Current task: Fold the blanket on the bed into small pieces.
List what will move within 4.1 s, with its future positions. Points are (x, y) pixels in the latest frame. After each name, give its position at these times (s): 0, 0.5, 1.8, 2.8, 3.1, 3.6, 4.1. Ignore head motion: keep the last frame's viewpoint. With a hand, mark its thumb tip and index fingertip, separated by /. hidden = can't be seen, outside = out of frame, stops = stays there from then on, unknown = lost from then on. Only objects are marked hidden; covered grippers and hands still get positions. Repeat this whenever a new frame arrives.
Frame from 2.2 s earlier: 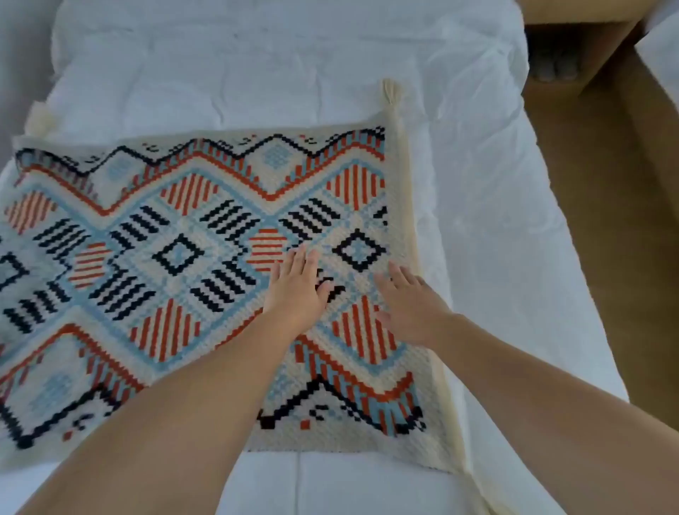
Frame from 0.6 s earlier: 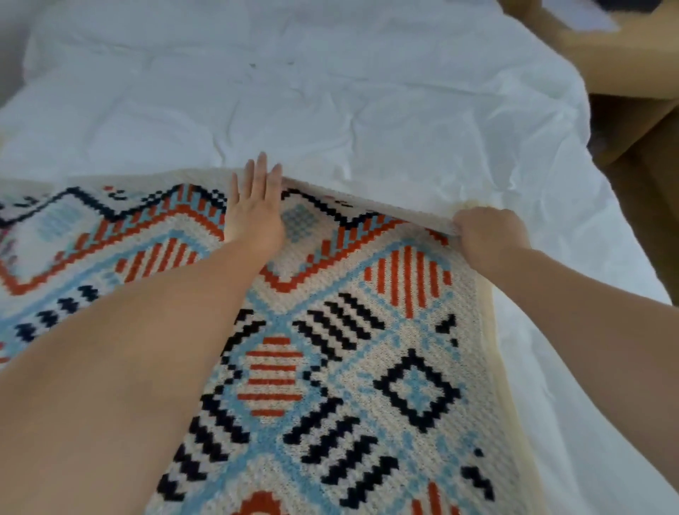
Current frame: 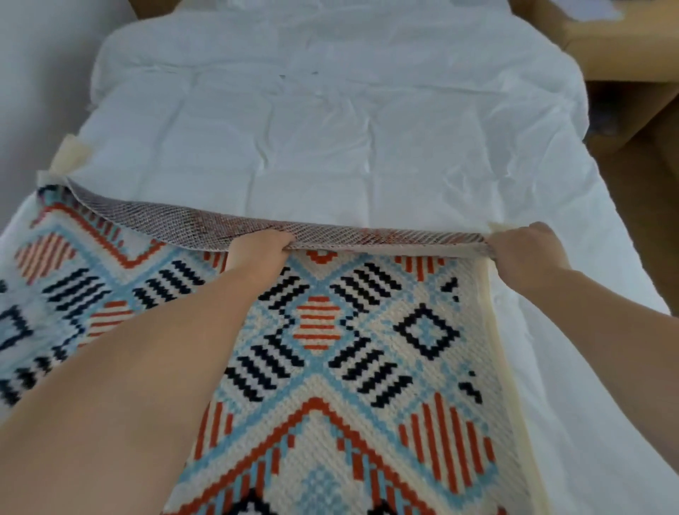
patterned woven blanket with tassels: (244, 319) (165, 335) (244, 387) (241, 391) (226, 387) stops
left hand: (287, 239)/(293, 233) (257, 313)/(267, 315) outside outside outside outside outside
right hand: (511, 250)/(502, 256) (534, 325)/(526, 329) outside (537, 477)/(550, 487) (520, 509)/(502, 453) outside/(477, 458) outside/(200, 497)

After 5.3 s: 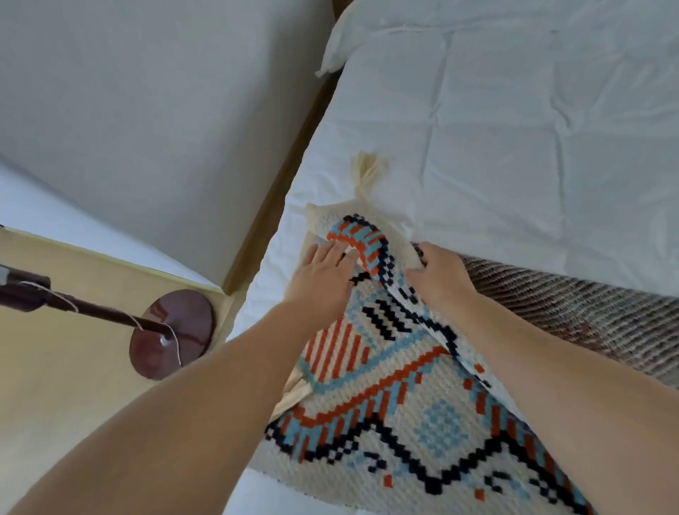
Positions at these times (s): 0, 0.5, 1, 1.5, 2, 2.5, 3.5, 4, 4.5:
patterned woven blanket with tassels: (552, 313) (552, 347) (565, 359) (562, 386) (548, 397) (554, 397) stops
left hand: (350, 273)/(356, 241) (336, 281)/(355, 276) (299, 315)/(296, 323) (257, 418)/(256, 424) (279, 476)/(272, 450) outside/(429, 472) outside/(483, 462) (342, 431)/(329, 382) (289, 396)/(258, 350)
right hand: (408, 266)/(409, 254) (381, 314)/(378, 321) (441, 362)/(422, 338) (459, 468)/(414, 414) (419, 507)/(396, 456) outside outside (444, 469)/(472, 415) (318, 421)/(342, 370)

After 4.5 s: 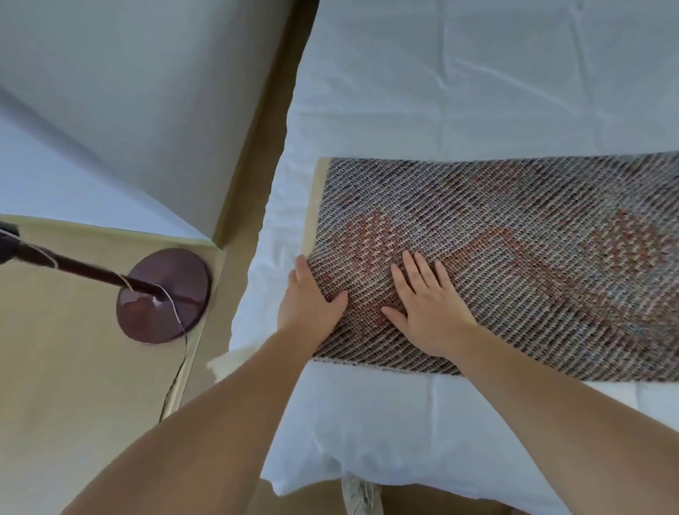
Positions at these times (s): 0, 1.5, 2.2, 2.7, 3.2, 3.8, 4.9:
patterned woven blanket with tassels: (573, 255) (573, 255) (656, 265) outside outside outside outside
left hand: (345, 289)/(302, 251) outside outside outside unknown
right hand: (383, 304)/(395, 258) outside outside outside outside unknown

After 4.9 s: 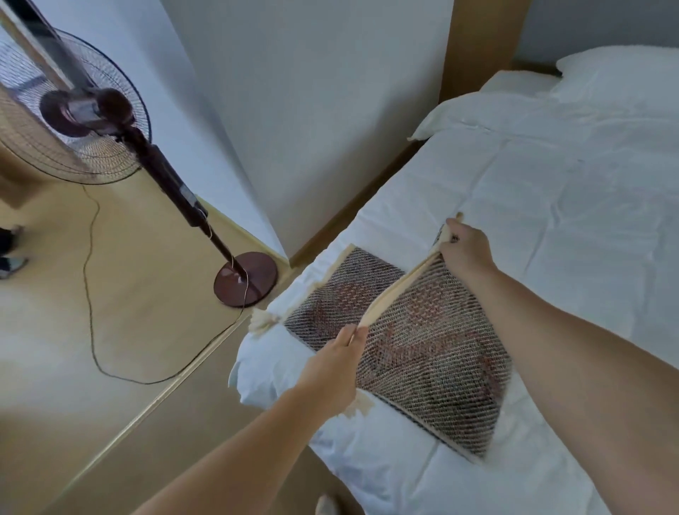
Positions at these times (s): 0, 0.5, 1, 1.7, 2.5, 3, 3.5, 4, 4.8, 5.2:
patterned woven blanket with tassels: (424, 356) (367, 320) (353, 310) (387, 324) (387, 324) (392, 324) (391, 321) (363, 306) (345, 300) (351, 301)
left hand: (341, 369)/(365, 318) (296, 328)/(318, 293) (286, 318)/(302, 293) (370, 333)/(372, 309) (438, 444)/(459, 431) (458, 435)/(466, 429) (436, 408)/(440, 407) (342, 340)/(344, 333) (302, 303)/(311, 288) (331, 298)/(334, 280)
right hand: (449, 245)/(451, 221) (379, 236)/(384, 219) (353, 247)/(359, 234) (408, 295)/(431, 285) (444, 373)/(465, 359) (492, 332)/(509, 323) (478, 314)/(479, 313) (404, 255)/(411, 253) (339, 243)/(351, 238) (376, 271)/(400, 261)

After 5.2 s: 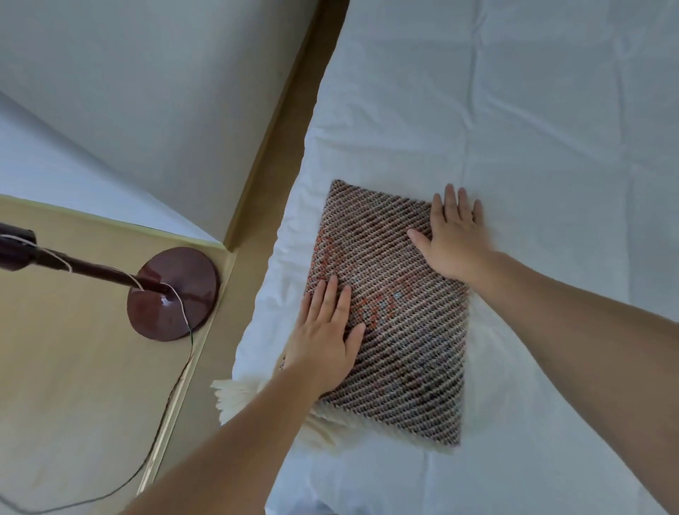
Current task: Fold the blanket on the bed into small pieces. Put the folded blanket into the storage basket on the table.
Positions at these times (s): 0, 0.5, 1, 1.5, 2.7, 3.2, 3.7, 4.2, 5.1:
patterned woven blanket with tassels: (387, 303) (387, 303) (385, 306) (464, 299) hidden hidden hidden hidden hidden
left hand: (361, 319)/(344, 278) (357, 303)/(341, 261) (346, 269)/(338, 275) (417, 228)/(389, 203) unknown
right hand: (410, 231)/(436, 197) (403, 404)/(420, 359) (430, 284)/(446, 280) (592, 287)/(610, 264) unknown

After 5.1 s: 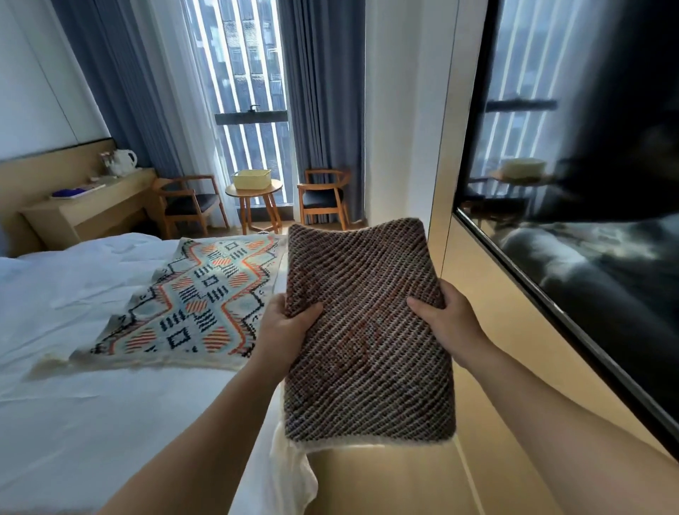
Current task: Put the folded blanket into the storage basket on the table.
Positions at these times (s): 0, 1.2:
patterned woven blanket with tassels: (367, 331) (366, 198)
left hand: (321, 307)/(310, 298) (348, 190)/(338, 193)
right hand: (409, 298)/(411, 282) (379, 182)/(380, 175)

